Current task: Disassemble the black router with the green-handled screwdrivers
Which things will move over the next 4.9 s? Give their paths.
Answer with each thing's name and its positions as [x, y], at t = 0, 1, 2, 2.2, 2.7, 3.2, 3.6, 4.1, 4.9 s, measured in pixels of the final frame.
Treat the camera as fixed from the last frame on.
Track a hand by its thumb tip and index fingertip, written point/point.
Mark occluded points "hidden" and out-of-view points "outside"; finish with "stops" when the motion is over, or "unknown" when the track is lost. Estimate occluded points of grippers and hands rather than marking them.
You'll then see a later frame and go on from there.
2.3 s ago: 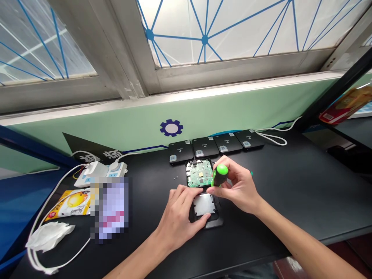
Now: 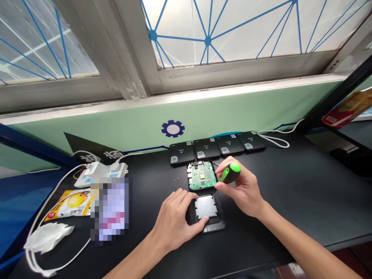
green and black screwdriver: [229, 174] [216, 181] [222, 181] [218, 181] [229, 179] [222, 179] [220, 182] [226, 180] [220, 176]
right hand: [214, 184]/[218, 176] [214, 195]/[210, 182] [220, 192]/[206, 175] [219, 192]/[204, 177] [218, 203]/[227, 179] [216, 194]/[215, 184] [218, 192]/[208, 176] [217, 205]/[223, 181] [215, 197]/[211, 179]

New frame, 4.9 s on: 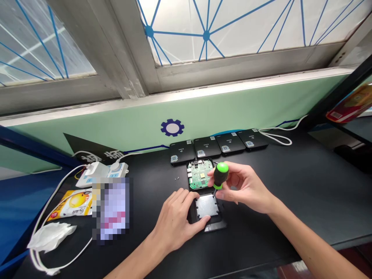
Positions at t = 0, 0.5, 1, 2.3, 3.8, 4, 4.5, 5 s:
green and black screwdriver: [220, 176] [226, 179] [224, 181] [227, 175] [226, 174] [225, 175] [220, 175] [217, 177]
right hand: [215, 197]/[211, 179] [217, 201]/[228, 181] [216, 202]/[219, 185] [217, 200]/[227, 178] [214, 193]/[225, 181] [214, 195]/[222, 182] [214, 190]/[218, 186] [219, 188]/[207, 176]

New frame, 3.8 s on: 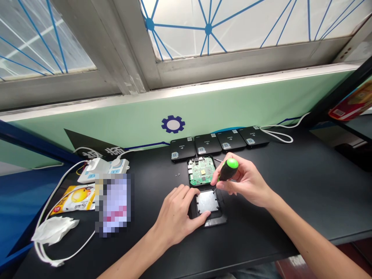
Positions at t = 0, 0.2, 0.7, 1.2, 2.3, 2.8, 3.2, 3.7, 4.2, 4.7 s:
green and black screwdriver: [227, 170] [226, 171] [221, 172] [217, 173] [218, 175] [223, 172] [223, 172] [221, 170] [228, 173] [223, 171]
right hand: [215, 189]/[225, 177] [215, 190]/[222, 178] [215, 185]/[219, 182] [220, 184]/[208, 172] [218, 187]/[213, 172] [219, 188]/[219, 173] [217, 190]/[227, 176] [221, 181]/[213, 172] [216, 188]/[226, 177] [218, 185]/[216, 174]

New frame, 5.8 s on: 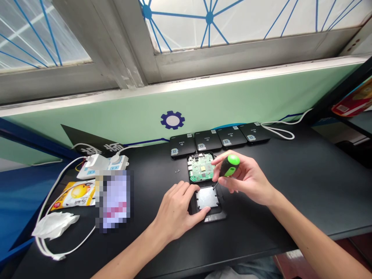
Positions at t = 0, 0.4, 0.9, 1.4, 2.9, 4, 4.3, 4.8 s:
green and black screwdriver: [228, 167] [228, 167] [227, 166] [225, 167] [220, 169] [225, 173] [221, 171] [223, 169]
right hand: [218, 181]/[214, 167] [216, 181]/[221, 171] [216, 185]/[221, 173] [215, 188]/[217, 175] [217, 183]/[213, 172] [215, 190]/[228, 176] [216, 186]/[215, 175] [219, 187]/[215, 169]

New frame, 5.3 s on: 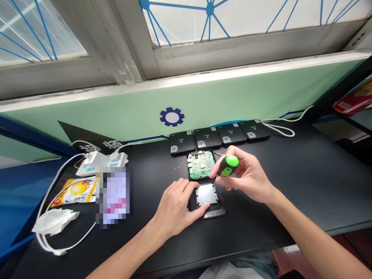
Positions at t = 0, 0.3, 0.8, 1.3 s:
right hand: [215, 185]/[228, 170] [216, 179]/[214, 166] [219, 187]/[221, 164] [217, 175]/[218, 165]

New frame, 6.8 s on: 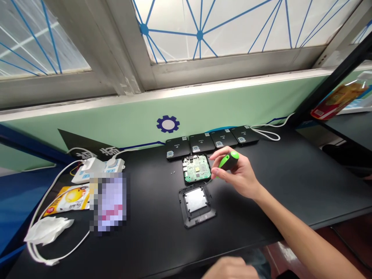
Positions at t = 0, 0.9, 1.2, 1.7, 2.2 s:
green and black screwdriver: [227, 163] [235, 160] [237, 158] stops
right hand: [211, 172]/[211, 162] [219, 163]/[218, 159] [222, 161]/[221, 157] stops

